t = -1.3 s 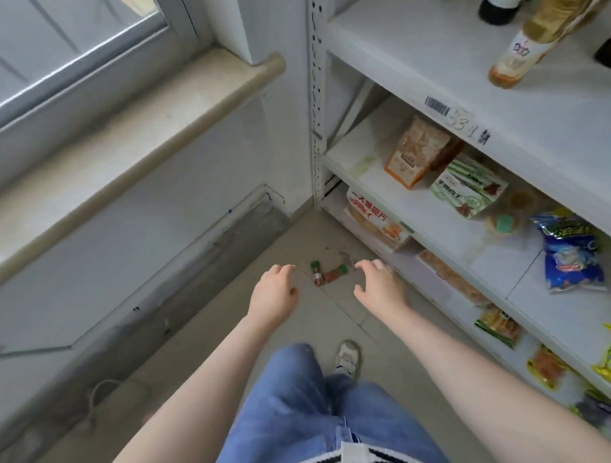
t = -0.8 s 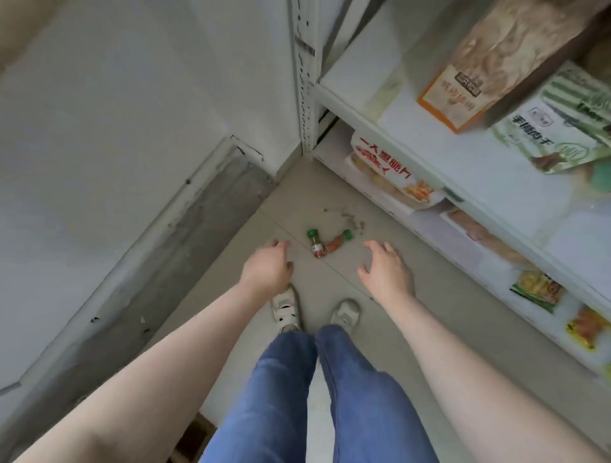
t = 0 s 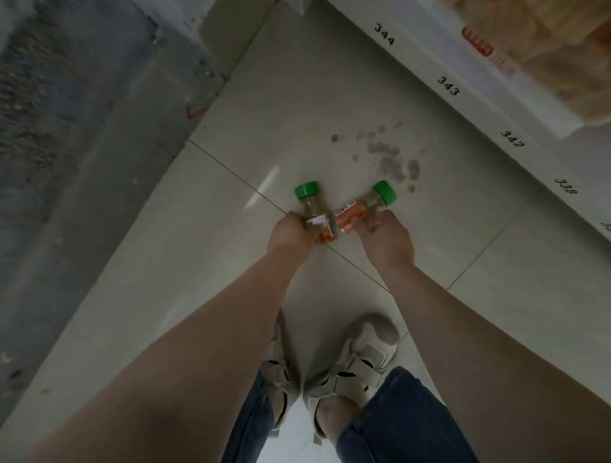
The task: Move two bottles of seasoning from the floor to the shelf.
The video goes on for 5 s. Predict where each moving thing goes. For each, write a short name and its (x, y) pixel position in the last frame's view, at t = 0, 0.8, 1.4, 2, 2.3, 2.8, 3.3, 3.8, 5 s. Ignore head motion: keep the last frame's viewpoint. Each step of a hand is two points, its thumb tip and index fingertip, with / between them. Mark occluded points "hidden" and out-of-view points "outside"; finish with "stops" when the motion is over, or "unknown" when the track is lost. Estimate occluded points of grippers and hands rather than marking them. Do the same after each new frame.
green-capped seasoning bottle with orange label: (315, 212) (301, 226) hidden hidden hidden hidden hidden hidden hidden
green-capped seasoning bottle with orange label: (364, 206) (386, 229) hidden hidden hidden hidden hidden hidden hidden
left hand: (320, 221)/(307, 228) (308, 236)/(297, 238) unknown
right hand: (355, 215)/(371, 222) (375, 231)/(376, 240) unknown

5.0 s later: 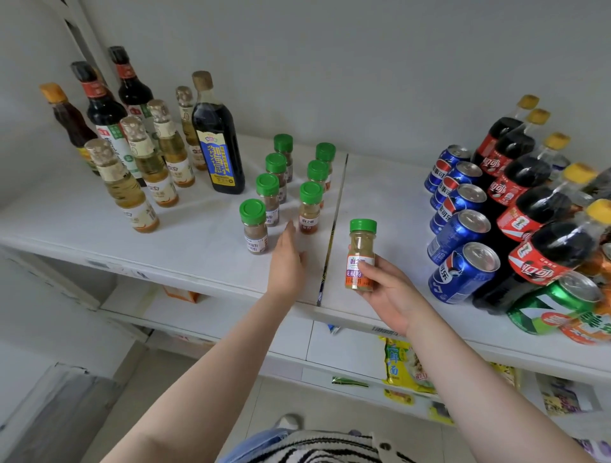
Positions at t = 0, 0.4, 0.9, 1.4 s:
green-capped seasoning bottle with orange label: (361, 255) (314, 238) (299, 235) (303, 234)
left hand: (298, 254)/(291, 224) (273, 271)/(276, 251) (253, 299)/(261, 281) (242, 296)/(258, 283)
right hand: (359, 265)/(349, 250) (304, 256)/(309, 234) (292, 255)/(297, 230) (298, 256)/(306, 235)

